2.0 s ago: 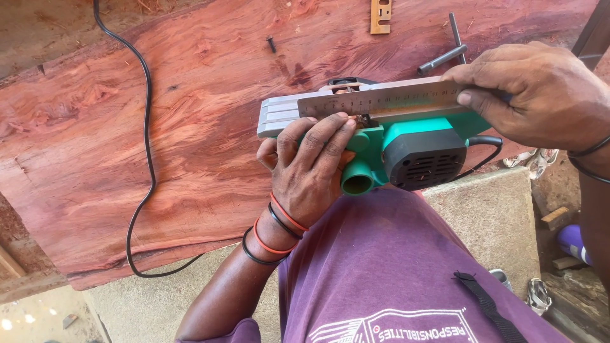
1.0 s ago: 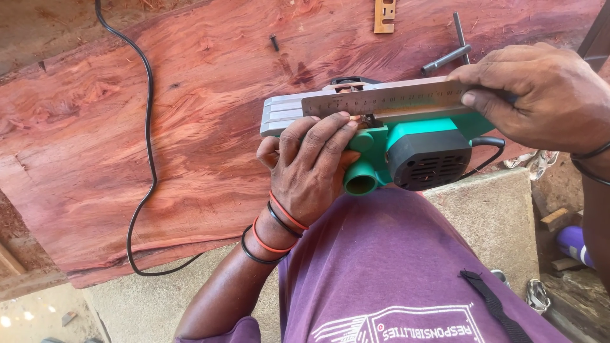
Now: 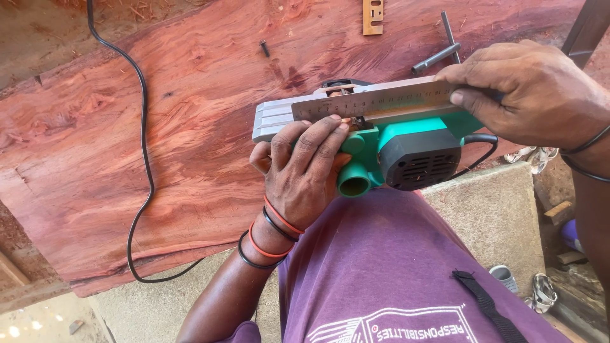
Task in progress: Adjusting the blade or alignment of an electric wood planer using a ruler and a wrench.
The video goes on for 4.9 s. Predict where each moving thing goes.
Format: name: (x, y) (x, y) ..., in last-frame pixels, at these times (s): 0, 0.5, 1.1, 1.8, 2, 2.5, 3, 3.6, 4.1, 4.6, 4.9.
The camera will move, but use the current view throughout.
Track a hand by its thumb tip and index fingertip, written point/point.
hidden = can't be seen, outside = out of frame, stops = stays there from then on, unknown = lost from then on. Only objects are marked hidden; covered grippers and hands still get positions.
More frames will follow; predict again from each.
steel ruler: (397, 98) (396, 98) (398, 98) (392, 69) (392, 71) stops
right hand: (457, 97)/(443, 76) (456, 97)/(442, 78) (458, 97)/(446, 78) (448, 67)/(438, 46) (446, 68)/(434, 50) (443, 71)/(431, 52) stops

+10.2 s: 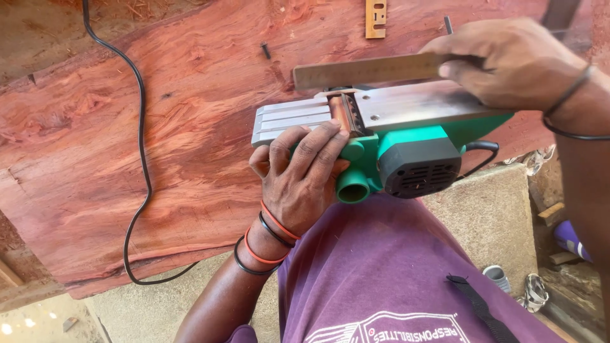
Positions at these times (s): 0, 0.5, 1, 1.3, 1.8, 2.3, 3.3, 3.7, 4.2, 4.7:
steel ruler: (393, 70) (444, 72) (432, 82) (431, 81) (431, 83) (429, 81) (428, 76) stops
green electric wood planer: (383, 134) (381, 132) (377, 127) stops
right hand: (447, 70)/(432, 51) (510, 53)/(480, 42) (497, 58)/(469, 47) (495, 53)/(464, 48) (493, 54)/(460, 50) (490, 54)/(459, 52) (486, 45)/(460, 44) (486, 45)/(461, 44) (486, 52)/(456, 48) (485, 44)/(456, 44)

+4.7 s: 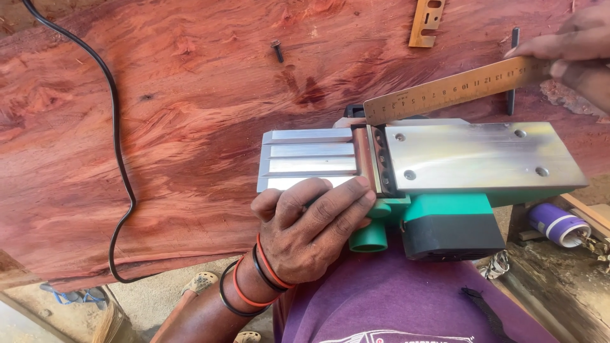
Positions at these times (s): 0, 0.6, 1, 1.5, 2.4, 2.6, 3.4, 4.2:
steel ruler: (472, 84) (470, 84) (470, 86) (481, 32) (417, 100) (417, 100) (434, 91) (418, 97)
green electric wood planer: (417, 186) (415, 185) (418, 185) (415, 186) (422, 203) (423, 206) (425, 199) (422, 201)
left hand: (363, 219)/(368, 191) (360, 217)/(368, 192) (356, 218)/(370, 192) (364, 216)/(365, 190) (368, 217)/(383, 195) (369, 223)/(383, 196) (374, 224)/(372, 200) (371, 222)/(375, 199)
right hand: (554, 61)/(518, 53) (558, 62)/(520, 52) (553, 63)/(521, 50) (575, 59)/(569, 48) (485, 116)/(480, 86) (481, 116)/(478, 85) (505, 102)/(495, 73) (485, 105)/(476, 78)

